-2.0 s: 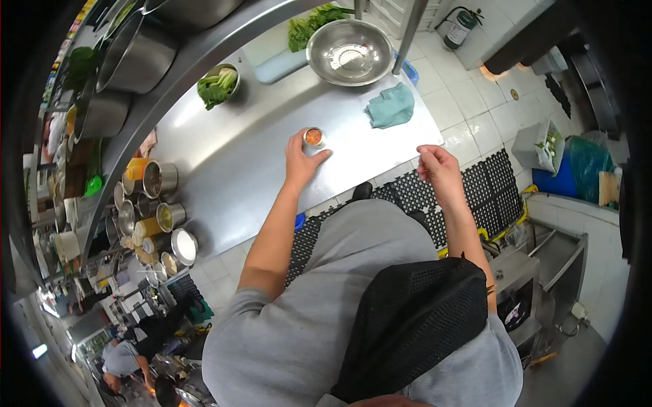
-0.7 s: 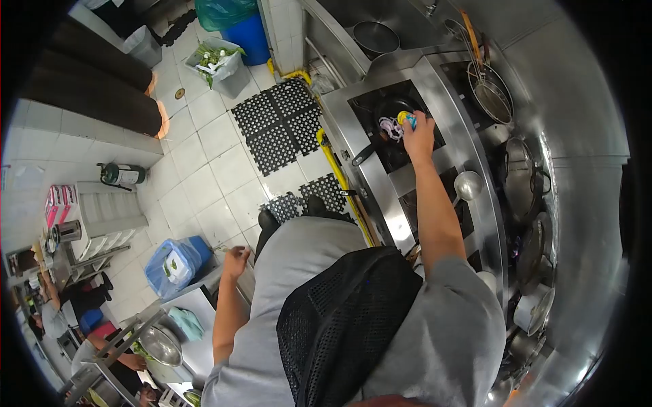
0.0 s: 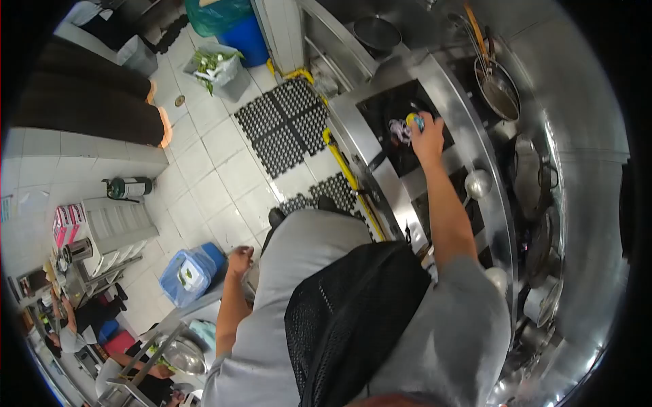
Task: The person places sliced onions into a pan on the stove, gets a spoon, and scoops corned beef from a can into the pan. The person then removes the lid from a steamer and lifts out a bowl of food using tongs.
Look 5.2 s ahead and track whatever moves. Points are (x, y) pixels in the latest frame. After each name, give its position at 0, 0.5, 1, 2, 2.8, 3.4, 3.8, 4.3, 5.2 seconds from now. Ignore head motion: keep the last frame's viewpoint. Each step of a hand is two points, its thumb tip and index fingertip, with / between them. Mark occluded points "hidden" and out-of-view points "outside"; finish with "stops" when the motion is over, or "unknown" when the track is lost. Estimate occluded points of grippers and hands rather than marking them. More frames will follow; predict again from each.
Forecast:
yellow and blue corned beef can: (415, 122) (425, 117) (433, 112) (423, 120) (429, 115) (442, 131) (480, 116) (425, 114) (434, 110)
left hand: (251, 247)/(249, 250) (253, 240)/(251, 241) (252, 243)/(249, 243) (251, 230)/(254, 239) (256, 240)/(256, 243) (260, 239)/(258, 241) (238, 229)/(237, 232) (245, 175)/(244, 178) (249, 122)/(246, 125)
right hand: (414, 122)/(423, 113) (423, 116)/(433, 110) (425, 114)/(434, 109) (424, 119)/(432, 113) (429, 118)/(435, 110) (452, 132)/(442, 124) (488, 106)/(494, 110) (425, 107)/(438, 108) (436, 105)/(446, 109)

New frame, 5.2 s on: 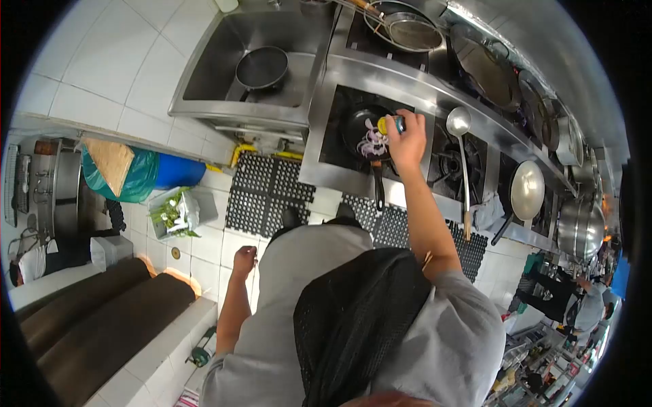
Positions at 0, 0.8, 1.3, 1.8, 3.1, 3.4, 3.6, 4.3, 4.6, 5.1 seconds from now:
yellow and blue corned beef can: (390, 124) (380, 135) (378, 135) hidden (392, 171) (401, 208) (440, 264) (491, 357) (505, 355) (495, 371)
right hand: (388, 117)/(398, 112) (380, 125)/(389, 120) (376, 127)/(385, 124) unknown

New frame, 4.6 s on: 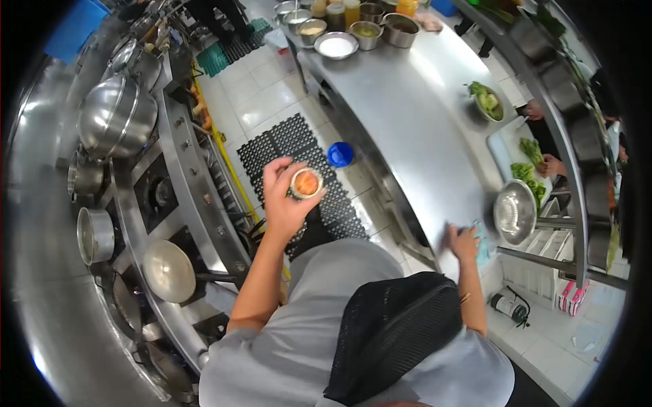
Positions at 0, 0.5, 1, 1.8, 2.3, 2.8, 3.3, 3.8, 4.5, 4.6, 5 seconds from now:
yellow and blue corned beef can: (307, 183) (345, 124) (460, 285) (485, 388) (492, 399) outside outside outside outside outside outside
left hand: (321, 192)/(305, 166) (350, 141)/(357, 116) (451, 300)/(468, 287) (476, 394)/(485, 391) (484, 404)/(489, 402) outside outside outside outside outside outside
right hand: (451, 227)/(468, 228) (401, 260)/(412, 260) (355, 345)/(349, 345) (376, 371)/(372, 370) (397, 396)/(391, 395) (398, 403)/(394, 401) outside outside outside outside outside

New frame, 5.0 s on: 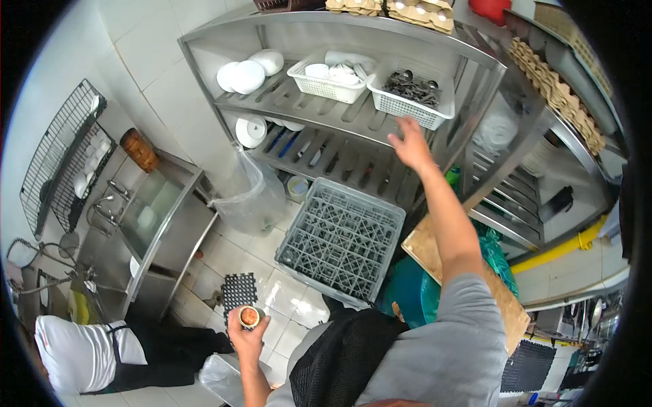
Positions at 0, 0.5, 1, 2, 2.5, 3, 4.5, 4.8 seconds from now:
yellow and blue corned beef can: (250, 317) (249, 297) (252, 274) (255, 271) (278, 259) (372, 319) outside hidden
small metal spoon: hidden hidden hidden (416, 58) (418, 246) (378, 396) outside outside
white plastic cutlery basket: (411, 93) (409, 101) (403, 118) (403, 118) (403, 118) (403, 118) hidden hidden
left hand: (267, 321)/(252, 313) (266, 299)/(251, 291) (269, 278)/(255, 270) (272, 275)/(257, 268) (292, 268)/(283, 252) (373, 338)/(384, 307) unknown
right hand: (391, 138)/(399, 119) (394, 116)/(399, 110) (387, 94)/(393, 94) (409, 65)/(411, 64) (429, 230)/(428, 223) (398, 385)/(396, 382) outside outside

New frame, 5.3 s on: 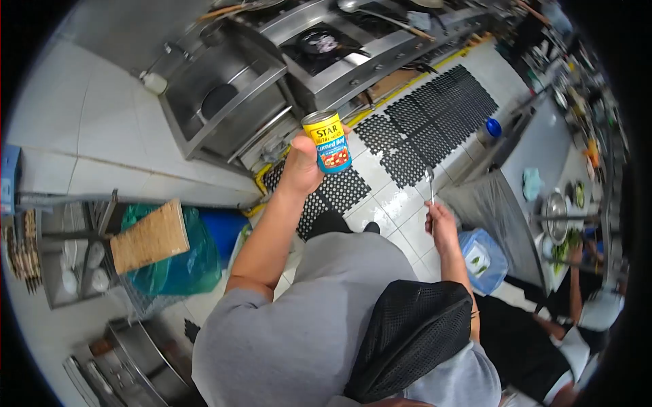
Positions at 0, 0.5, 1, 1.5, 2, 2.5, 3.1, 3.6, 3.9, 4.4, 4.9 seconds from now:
yellow and blue corned beef can: (327, 141) (360, 68) (352, 23) (322, 9) (317, 8) (315, 3) (318, 7) (316, 1) (318, 3) (319, 20) (317, 35)
small metal spoon: (431, 189) (383, 64) (374, 21) outside outside outside outside outside outside (330, 13) (331, 26)
left hand: (290, 145)/(342, 128) (364, 71)/(362, 66) (367, 27)/(350, 20) (336, 9)/(316, 5) (326, 11)/(310, 2) (321, 9)/outside (322, 14)/(312, 1) (319, 9)/outside (319, 11)/outside (318, 27)/(315, 14) (309, 37)/(312, 32)
right hand: (429, 206)/(423, 204) (377, 93)/(366, 77) (382, 21)/(373, 16) outside outside outside outside outside outside (335, 10)/(332, 12) (337, 23)/(335, 25)

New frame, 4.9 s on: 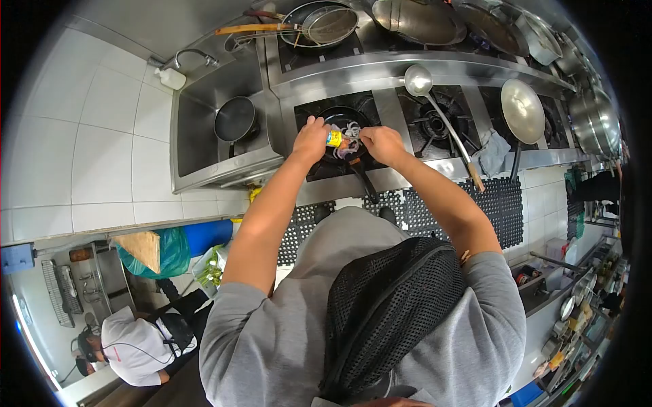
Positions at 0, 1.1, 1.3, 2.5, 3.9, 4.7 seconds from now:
yellow and blue corned beef can: (333, 138) (324, 133) (326, 133) (322, 135) (324, 131) (317, 136)
left hand: (320, 139)/(328, 131) (318, 145)/(318, 125) (322, 146)/(320, 126) (325, 148)/(319, 128) (314, 134)/(322, 121) (318, 147)/(311, 129)
right hand: (365, 138)/(362, 137) (375, 142)/(374, 141) (374, 142)/(373, 140) (371, 137)/(372, 134) (372, 138)/(371, 137) (374, 139)/(376, 139)

